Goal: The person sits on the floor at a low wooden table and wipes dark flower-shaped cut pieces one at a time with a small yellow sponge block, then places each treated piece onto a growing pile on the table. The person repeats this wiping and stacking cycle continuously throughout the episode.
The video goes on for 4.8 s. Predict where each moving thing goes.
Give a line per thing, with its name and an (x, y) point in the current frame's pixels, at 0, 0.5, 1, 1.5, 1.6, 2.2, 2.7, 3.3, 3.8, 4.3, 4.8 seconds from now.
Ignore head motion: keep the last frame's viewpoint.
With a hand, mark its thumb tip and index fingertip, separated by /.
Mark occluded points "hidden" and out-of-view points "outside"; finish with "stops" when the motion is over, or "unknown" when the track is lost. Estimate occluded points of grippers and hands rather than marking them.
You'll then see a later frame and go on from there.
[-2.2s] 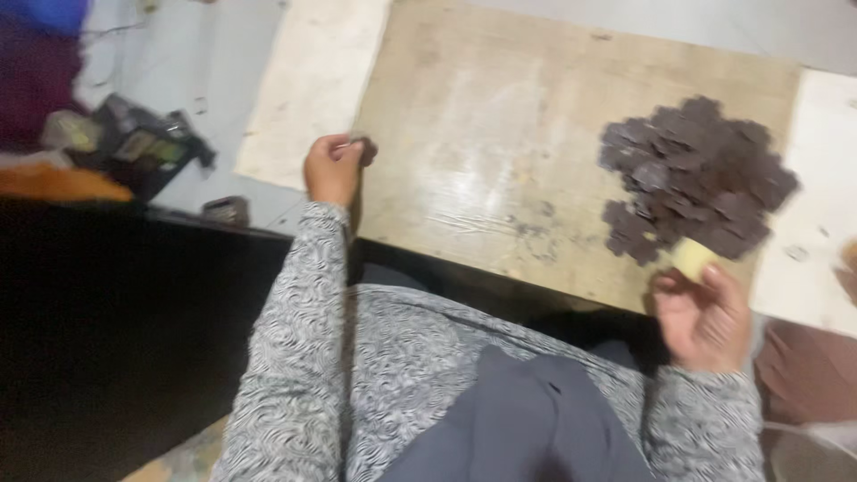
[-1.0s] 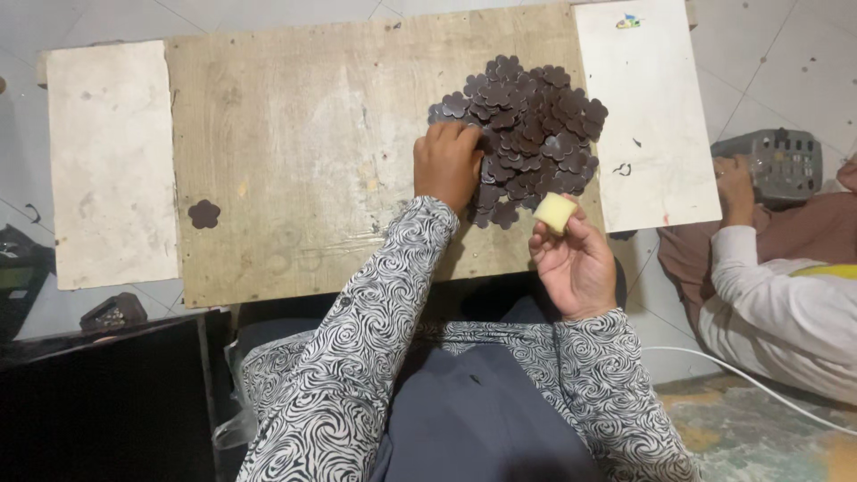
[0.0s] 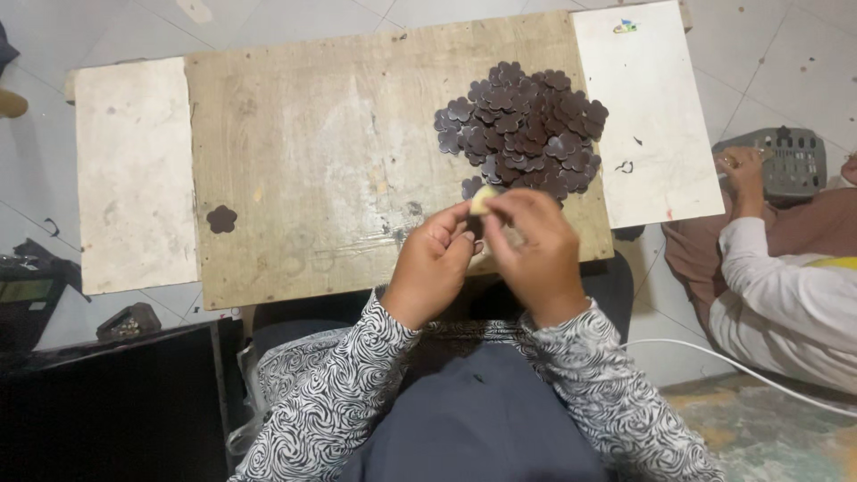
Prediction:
small yellow sponge block: (482, 201) (477, 202) (479, 215) (460, 226) (457, 228) (475, 223) (511, 205) (479, 200) (526, 199) (542, 196) (567, 199)
dark brown flower-shaped piece: (474, 224) (469, 221) (456, 210) (458, 206) (457, 211) (454, 213) (459, 218) (462, 227) (416, 218) (229, 215) (221, 222)
left hand: (470, 233)/(483, 204) (463, 231)/(476, 200) (453, 227)/(467, 195) (443, 212)/(469, 202) (441, 215)/(463, 201) (436, 210)/(459, 191) (465, 237)/(471, 194) (464, 242)/(478, 206) (416, 222)/(424, 206) (258, 210)/(204, 190) (500, 202)/(481, 186)
right hand: (489, 220)/(493, 202) (488, 218)/(489, 198) (491, 235)/(488, 215) (460, 258)/(452, 234) (467, 258)/(461, 237) (485, 244)/(481, 225) (517, 228)/(521, 203) (485, 226)/(484, 202) (533, 215)/(540, 194) (544, 213)/(552, 189) (578, 205)/(579, 190)

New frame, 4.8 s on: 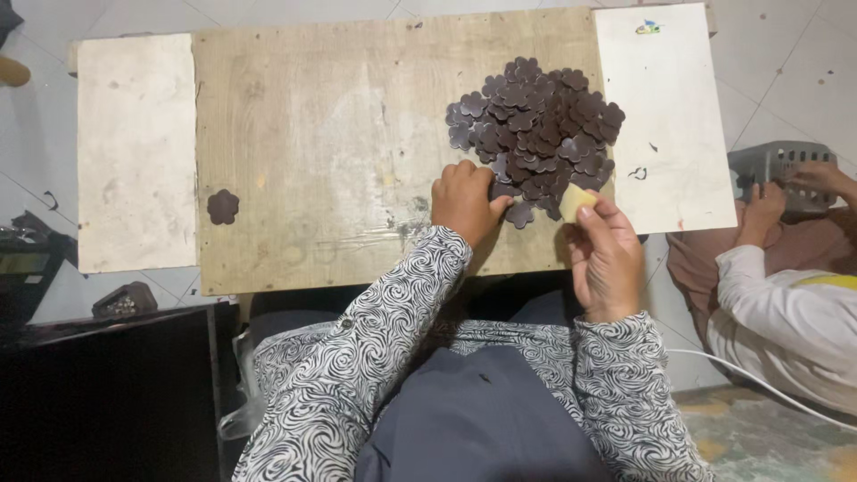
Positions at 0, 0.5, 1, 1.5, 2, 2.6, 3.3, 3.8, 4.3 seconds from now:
small yellow sponge block: (576, 204) (521, 187) (461, 174) (456, 166) (477, 167) (448, 184) (444, 191) (474, 174) (436, 196)
dark brown flower-shaped piece: hidden (492, 195) (457, 194) (447, 190) (445, 174) (441, 191) (435, 209) (437, 183) hidden
left hand: (507, 203)/(488, 184) (480, 186)/(488, 187) (462, 187)/(472, 160) (452, 184)/(460, 154) (440, 182)/(447, 155) (435, 178)/(447, 174) (432, 174)/(437, 139) (425, 179)/(444, 161) (449, 209)/(458, 167)
right hand: (587, 210)/(588, 195) (525, 200)/(531, 173) (478, 186)/(474, 167) (476, 173)/(475, 153) (480, 189)/(480, 166) (459, 217)/(449, 197) (460, 212)/(456, 194) (475, 198)/(475, 175) (458, 211)/(454, 188)

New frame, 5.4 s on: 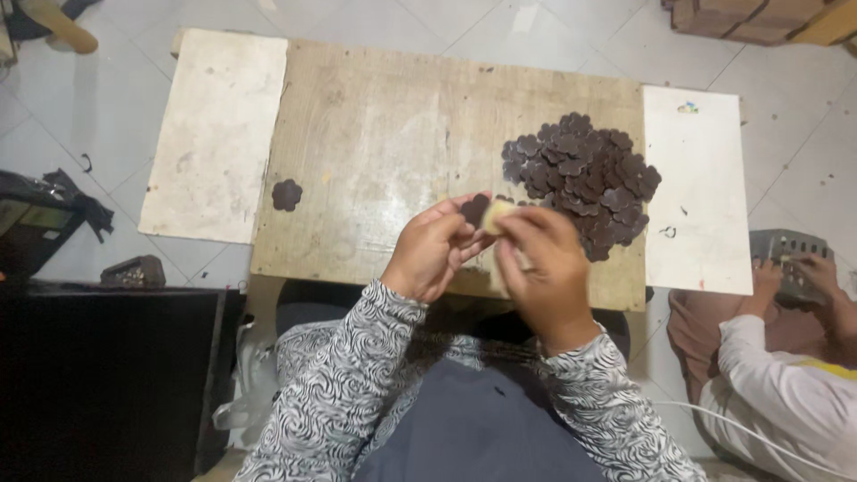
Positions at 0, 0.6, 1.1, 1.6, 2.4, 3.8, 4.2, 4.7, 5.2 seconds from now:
small yellow sponge block: (497, 216) (545, 221) (601, 218) (586, 223) (524, 215) (521, 226) (533, 217) (524, 208) (499, 239)
dark brown flower-shaped piece: (475, 210) (312, 195) (298, 196) stops
dark brown flower-shaped piece: hidden (503, 205) (503, 205) (507, 204) (517, 225) (491, 220) (494, 222) (504, 235) (498, 229)
left hand: (465, 219)/(488, 200) (305, 185)/(301, 178) (505, 214)/(484, 200) (507, 212)/(501, 195) (506, 241)/(516, 222) (474, 217)/(488, 221) (475, 217)/(488, 223) (487, 229)/(503, 228) (483, 222)/(495, 235)
right hand: (503, 238)/(502, 216) (550, 233)/(557, 218) (609, 229)/(614, 211) (593, 230)/(597, 213) (533, 231)/(534, 214) (514, 250)/(513, 235) (535, 238)/(538, 221) (526, 226)/(523, 210) (510, 251)/(504, 229)

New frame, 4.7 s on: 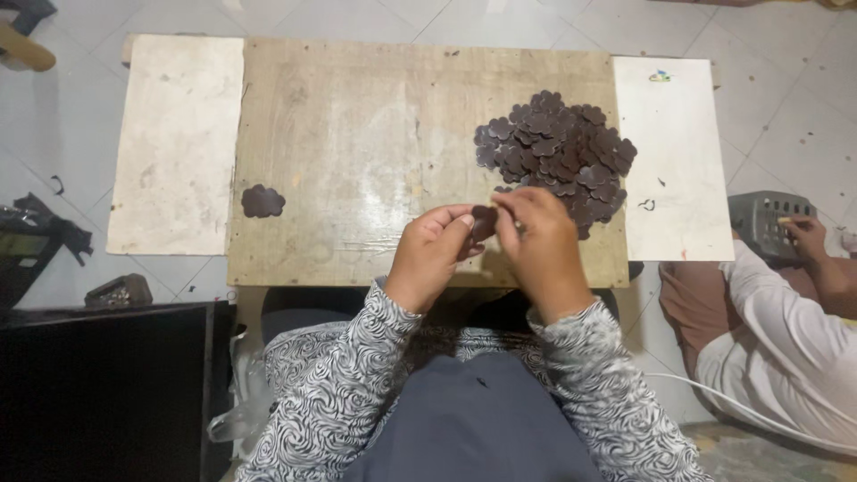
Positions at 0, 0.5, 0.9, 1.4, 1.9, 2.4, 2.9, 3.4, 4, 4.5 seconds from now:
small yellow sponge block: (501, 193) (478, 227) (481, 220) (485, 211) (485, 214) (498, 195) (516, 210) (537, 203) (566, 209) (524, 214)
dark brown flower-shaped piece: (482, 222) (474, 218) (464, 215) (464, 212) (469, 218) (472, 222) (312, 179) (250, 185) stops
left hand: (467, 218)/(483, 215) (462, 210)/(476, 223) (443, 211)/(460, 215) (450, 207)/(467, 214) (465, 213)/(487, 209) (469, 236)/(480, 217) (320, 191)/(320, 181) (292, 207)/(216, 189) (509, 234)/(487, 213) (485, 227)/(486, 201)
right hand: (504, 211)/(500, 195) (490, 238)/(482, 216) (488, 240)/(487, 221) (484, 238)/(485, 220) (495, 229)/(498, 209) (498, 210)/(499, 195) (524, 221)/(530, 209) (543, 214)/(548, 202) (586, 209)/(581, 197) (532, 223)/(531, 206)

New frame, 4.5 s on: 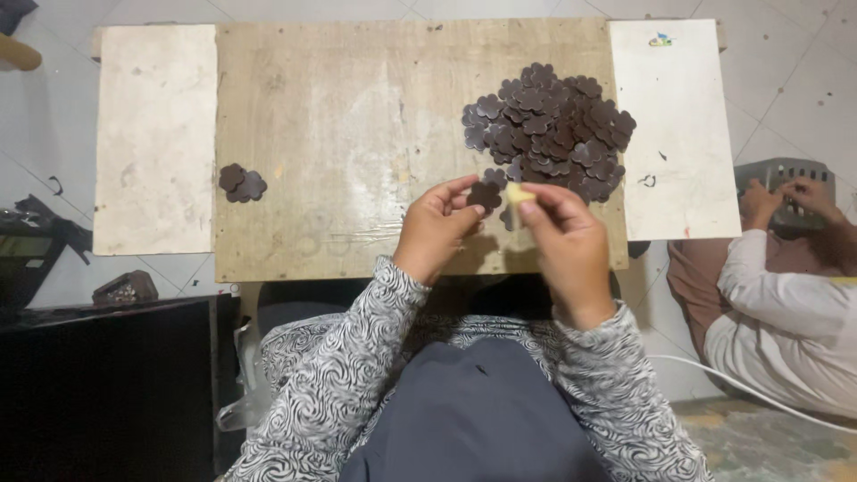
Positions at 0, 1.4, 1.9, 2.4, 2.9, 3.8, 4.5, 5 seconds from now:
small yellow sponge block: (518, 197) (467, 206) (467, 206) (467, 206) (478, 190) (463, 195) (446, 209) (530, 181)
dark brown flower-shaped piece: (483, 197) (454, 211) (452, 205) (449, 214) (444, 195) (447, 214) (409, 199) (328, 192)
left hand: (480, 212)/(481, 184) (468, 223)/(478, 207) (462, 218)/(471, 203) (443, 198)/(460, 211) (432, 199)/(451, 202) (462, 220)/(475, 211) (414, 205)/(420, 193) (286, 179)/(238, 156)
right hand: (527, 206)/(525, 188) (479, 213)/(480, 199) (488, 215)/(488, 201) (478, 221)/(473, 206) (475, 210)/(477, 195) (475, 207)/(475, 191) (458, 224)/(456, 210) (536, 193)/(541, 179)

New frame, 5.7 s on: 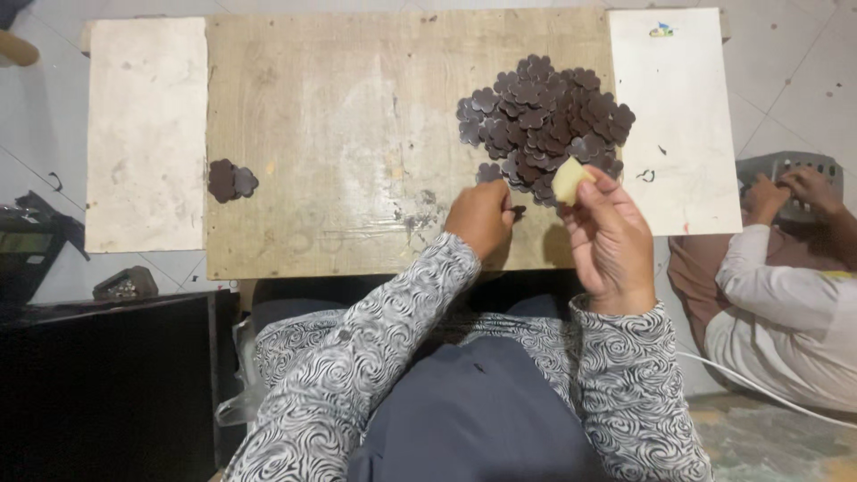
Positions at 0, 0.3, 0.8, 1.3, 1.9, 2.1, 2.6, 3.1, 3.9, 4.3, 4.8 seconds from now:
small yellow sponge block: (570, 181) (537, 184) (474, 194) (445, 173) (463, 157) (449, 165) (446, 172) (477, 162) (465, 177) (453, 173) (465, 167)
dark brown flower-shaped piece: (516, 213) (502, 207) (470, 212) (455, 197) (435, 176) (435, 179) (432, 181) (444, 183) (434, 177) (447, 198) (455, 193)
left hand: (511, 213)/(504, 204) (498, 215)/(500, 191) (476, 212)/(488, 183) (445, 187)/(450, 153) (440, 181)/(447, 153) (442, 186)/(453, 158) (443, 189)/(455, 163) (444, 189)/(452, 157) (424, 183)/(436, 159) (439, 184)/(446, 156) (451, 197)/(448, 153)
right hand: (590, 185)/(587, 170) (540, 204)/(549, 179) (487, 203)/(484, 187) (466, 175)/(463, 158) (472, 175)/(468, 161) (467, 173)/(464, 155) (460, 190)/(457, 171) (481, 186)/(480, 165) (469, 195)/(469, 179) (472, 190)/(468, 172) (478, 179)/(475, 161)

